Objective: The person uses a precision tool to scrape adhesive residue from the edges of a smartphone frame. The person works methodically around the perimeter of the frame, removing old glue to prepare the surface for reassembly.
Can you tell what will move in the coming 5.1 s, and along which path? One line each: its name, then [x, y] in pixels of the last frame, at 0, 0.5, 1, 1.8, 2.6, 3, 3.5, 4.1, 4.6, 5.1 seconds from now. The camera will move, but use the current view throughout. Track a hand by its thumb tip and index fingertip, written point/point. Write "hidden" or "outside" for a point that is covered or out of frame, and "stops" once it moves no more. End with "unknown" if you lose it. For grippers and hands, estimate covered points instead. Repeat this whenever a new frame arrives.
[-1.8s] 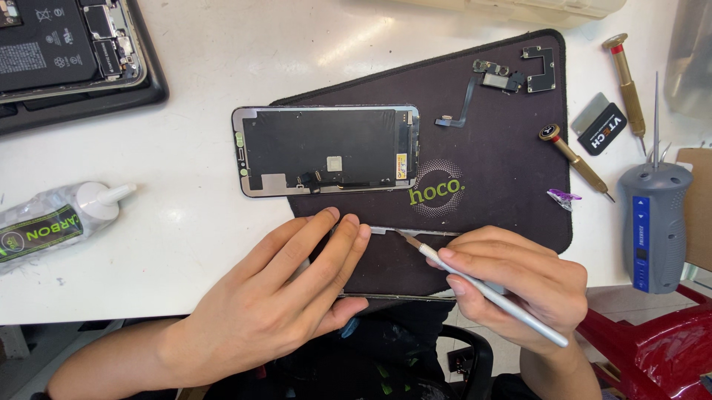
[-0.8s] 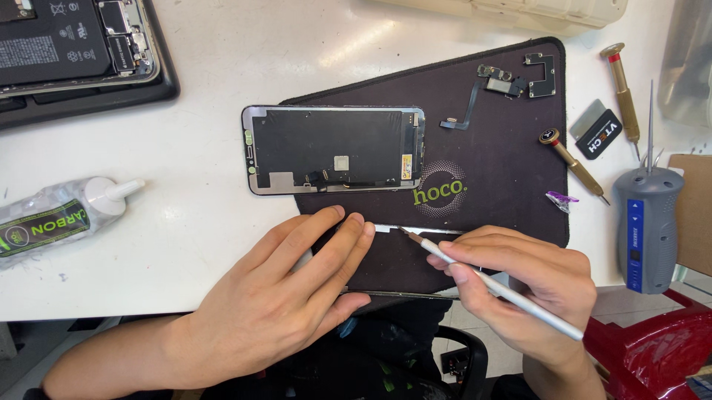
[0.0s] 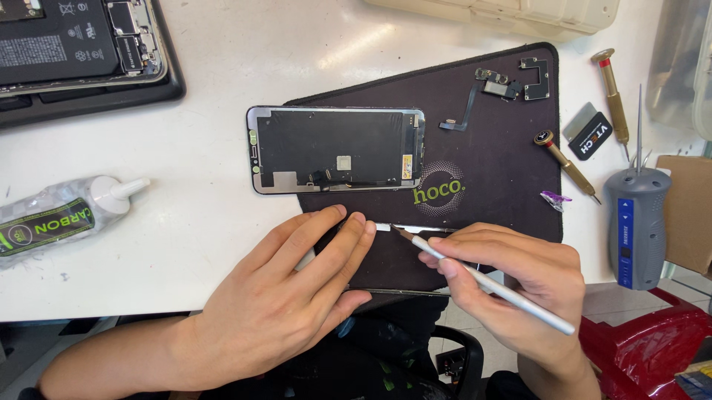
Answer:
silver precision craft knife: [486, 281] [486, 281] [488, 280] [475, 281] [461, 281] [473, 286] [464, 286] [464, 294] [460, 291] [458, 289]
right hand: [445, 261]/[442, 238] [443, 259]/[438, 236] [439, 260]/[433, 237] [435, 262]/[428, 239] [426, 263]/[422, 239] [426, 264]/[424, 239] [424, 265]/[422, 241] [428, 274]/[427, 255] [421, 264]/[421, 252] [417, 265]/[415, 249]

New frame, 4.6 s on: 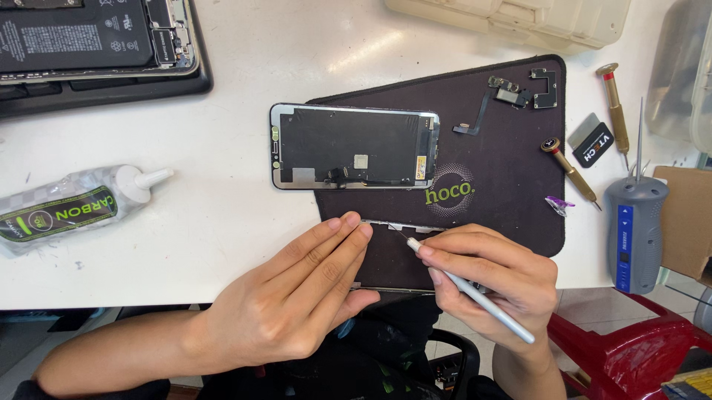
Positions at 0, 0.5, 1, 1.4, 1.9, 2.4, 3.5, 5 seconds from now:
silver precision craft knife: [466, 287] [464, 285] [469, 280] [468, 280] [465, 276] [466, 275] [402, 247] [561, 283]
thin smartphone bezel frame: [405, 258] [406, 258] [405, 258] [406, 258] [406, 256] [406, 258] [413, 267] [412, 275]
left hand: [373, 295]/[359, 240] [373, 295]/[359, 240] [371, 296]/[357, 241] [372, 296]/[359, 239] [371, 294]/[358, 238] [371, 295]/[358, 238] [365, 299]/[343, 253] [366, 307]/[347, 257]
right hand: [428, 261]/[429, 248] [424, 261]/[423, 245] [434, 262]/[436, 241] [430, 263]/[433, 239] [428, 258]/[428, 235] [428, 256]/[427, 235] [398, 246]/[384, 224] [525, 298]/[518, 277]

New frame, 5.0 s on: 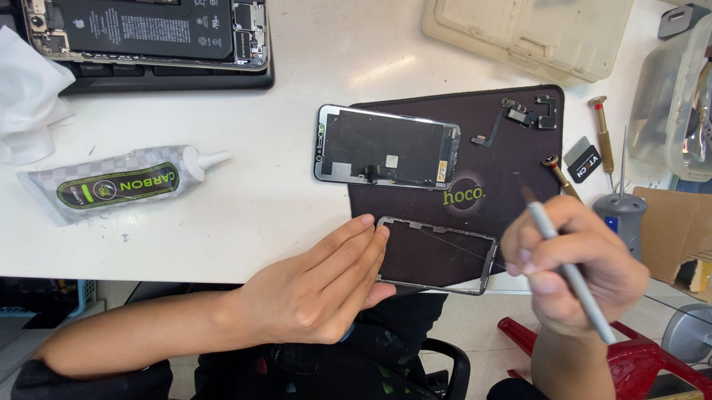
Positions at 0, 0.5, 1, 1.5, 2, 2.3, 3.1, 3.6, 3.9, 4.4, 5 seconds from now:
silver precision craft knife: [565, 260] [467, 252] [423, 235] [418, 232] [493, 254] [511, 341] [459, 268] [458, 264] stops
left hand: [394, 287]/[378, 241] [393, 289]/[376, 242] [389, 287]/[374, 242] [389, 286]/[375, 240] [387, 291]/[373, 244] [384, 296]/[375, 248] [383, 279]/[375, 235] stops
right hand: [536, 272]/[527, 259] [436, 248]/[445, 233] [404, 231]/[399, 215] [400, 230]/[399, 213] [450, 254]/[456, 247] [476, 326]/[475, 297] [424, 249]/[423, 234] [422, 247]/[422, 230] stops

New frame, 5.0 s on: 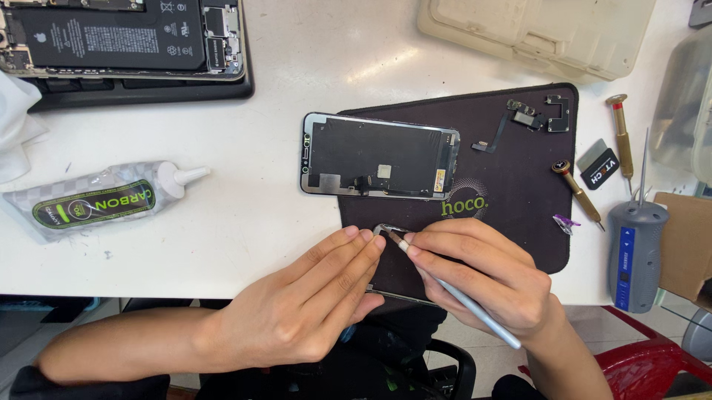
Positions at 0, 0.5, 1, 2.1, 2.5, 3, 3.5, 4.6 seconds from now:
silver precision craft knife: [451, 289] [458, 279] [467, 284] [489, 313] [494, 301] [492, 297] [493, 299] [487, 297]
thin smartphone bezel frame: [425, 269] [422, 272] [428, 277] [391, 316] [392, 305] [392, 305] [393, 305] hidden
left hand: [376, 298]/[367, 253] [374, 300]/[366, 255] [372, 299]/[367, 267] [366, 299]/[383, 253] [358, 295]/[386, 250] [366, 291]/[384, 243] [367, 292]/[385, 245] unknown
right hand: [417, 265]/[415, 248] [423, 261]/[418, 244] [428, 277]/[433, 241] [474, 297]/[473, 268] [462, 288]/[463, 270] [461, 281]/[460, 265] [459, 280]/[458, 263] [454, 283]/[455, 267]

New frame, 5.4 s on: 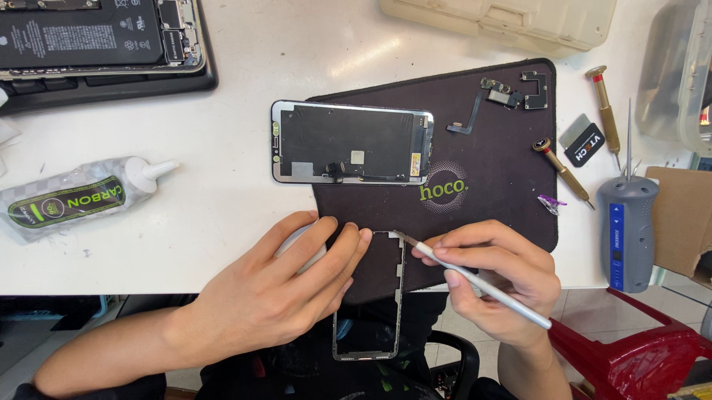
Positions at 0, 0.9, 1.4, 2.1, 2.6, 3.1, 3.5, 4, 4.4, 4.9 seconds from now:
silver precision craft knife: [475, 280] [407, 235] [442, 237] [454, 299] [421, 285] [564, 345] outside outside outside [523, 344]
thin smartphone bezel frame: [368, 296] [364, 305] [362, 311] [366, 307] [361, 299] [391, 351] outside outside outside [423, 332]
left hand: [344, 283]/[358, 236] [340, 289]/[355, 239] [337, 293]/[354, 242] [346, 314]/[342, 252] [320, 340]/[308, 316] [342, 379]/[346, 367] outside outside outside outside/[401, 322]
right hand: [444, 265]/[440, 249] [410, 249]/[390, 226] [406, 246]/[414, 236] [421, 285]/[436, 250] [394, 279]/[386, 263] [522, 339]/[510, 282] outside/[476, 386] [448, 384]/[454, 367] [468, 399]/[475, 386] [483, 322]/[484, 303]

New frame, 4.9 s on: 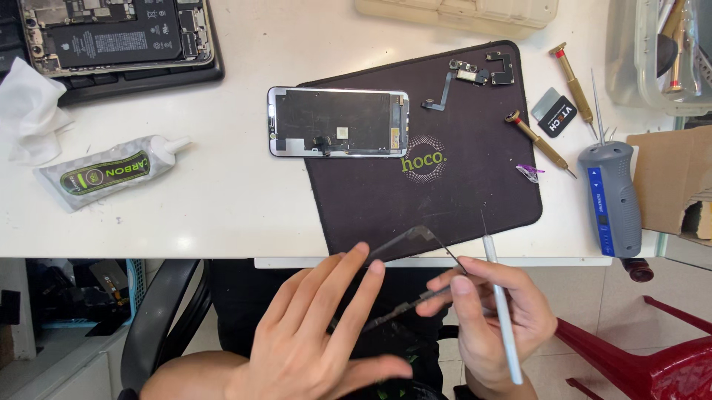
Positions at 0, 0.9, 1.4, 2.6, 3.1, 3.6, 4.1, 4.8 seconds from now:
silver precision craft knife: [500, 296] [466, 265] [468, 266] [488, 236] [486, 234] [491, 245] [480, 259] [469, 261]
thin smartphone bezel frame: [397, 282] [341, 237] [341, 240] hidden [338, 239] stops
left hand: [400, 349]/[365, 259] [372, 270]/[374, 211] [375, 270]/[376, 211] unknown
right hand: [460, 277]/[461, 260] [430, 245]/[438, 227] [428, 247]/[435, 229] [444, 231]/[436, 207] [444, 232]/[433, 210] [444, 233]/[438, 217] [436, 244]/[437, 224] [436, 252]/[433, 227]

